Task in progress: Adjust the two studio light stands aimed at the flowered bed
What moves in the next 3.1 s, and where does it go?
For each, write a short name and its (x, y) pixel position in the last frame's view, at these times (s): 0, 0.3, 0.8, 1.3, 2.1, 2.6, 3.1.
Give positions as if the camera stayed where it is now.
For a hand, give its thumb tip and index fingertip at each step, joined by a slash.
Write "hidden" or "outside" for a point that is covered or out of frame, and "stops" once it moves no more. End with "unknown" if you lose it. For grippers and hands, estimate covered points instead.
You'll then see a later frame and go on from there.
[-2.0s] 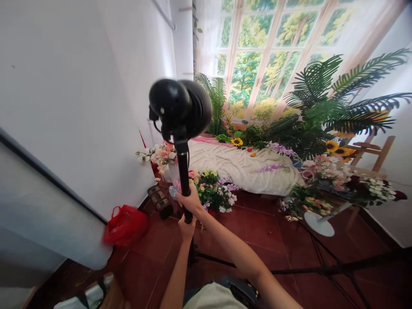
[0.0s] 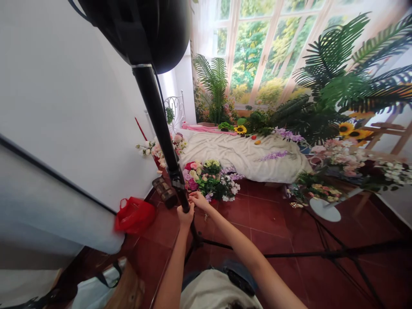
black round lamp on tripod stand: (140, 53) (135, 54) (127, 50) (129, 54) (135, 53) (137, 56) (129, 56)

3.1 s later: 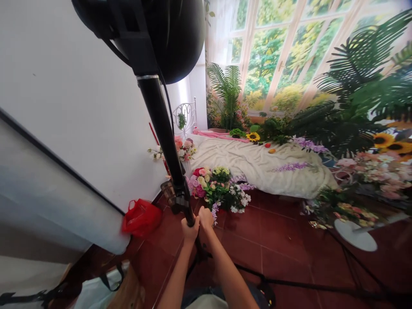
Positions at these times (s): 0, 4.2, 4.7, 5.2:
left hand: (198, 216)/(196, 222) outside outside outside

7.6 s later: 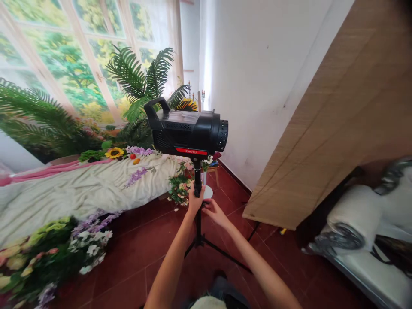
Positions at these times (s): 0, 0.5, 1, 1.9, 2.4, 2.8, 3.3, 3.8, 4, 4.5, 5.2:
black ZHEYU studio light with red label on tripod stand: (196, 157) (197, 154) (197, 158) (193, 117) (190, 88) (187, 88) (188, 86) (188, 87) (188, 88) (186, 88) (182, 89)
left hand: (205, 186)/(201, 183) (206, 186)/(202, 183) (200, 187)/(200, 186) (203, 189)/(201, 187) (204, 186)/(203, 193) stops
right hand: (203, 210)/(204, 203) (212, 227)/(208, 228) (191, 193)/(198, 179) (191, 165)/(194, 162) (188, 154)/(192, 148) (207, 171)/(203, 160) (209, 197)/(209, 211) (211, 200)/(212, 207) (211, 199)/(212, 203) (212, 203)/(213, 207) (209, 197)/(212, 208)

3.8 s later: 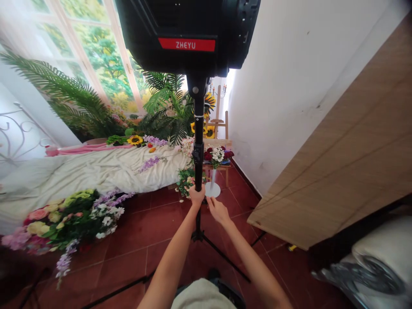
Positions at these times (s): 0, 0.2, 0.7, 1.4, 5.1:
black ZHEYU studio light with red label on tripod stand: (197, 77) (197, 78) (195, 78) (188, 79) hidden
right hand: (208, 198)/(209, 206) (209, 198)/(209, 202) (209, 202)/(210, 206) (208, 195)/(209, 207) outside

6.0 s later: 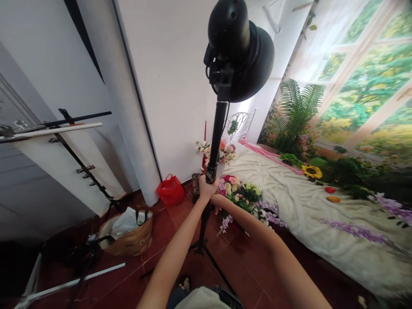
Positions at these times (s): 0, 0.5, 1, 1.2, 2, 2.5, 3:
black round lamp on tripod stand: (225, 87) (219, 87) (222, 88) (222, 88) (218, 111) (213, 154) (215, 157)
left hand: (217, 178)/(215, 182) (218, 176)/(216, 180) (218, 176)/(216, 179) (218, 176)/(215, 181) (216, 184)/(214, 187) (213, 201)/(211, 202) (213, 203)/(212, 205)

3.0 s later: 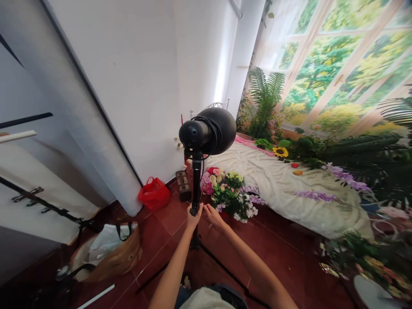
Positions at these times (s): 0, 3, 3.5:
left hand: (202, 205)/(201, 207) outside outside

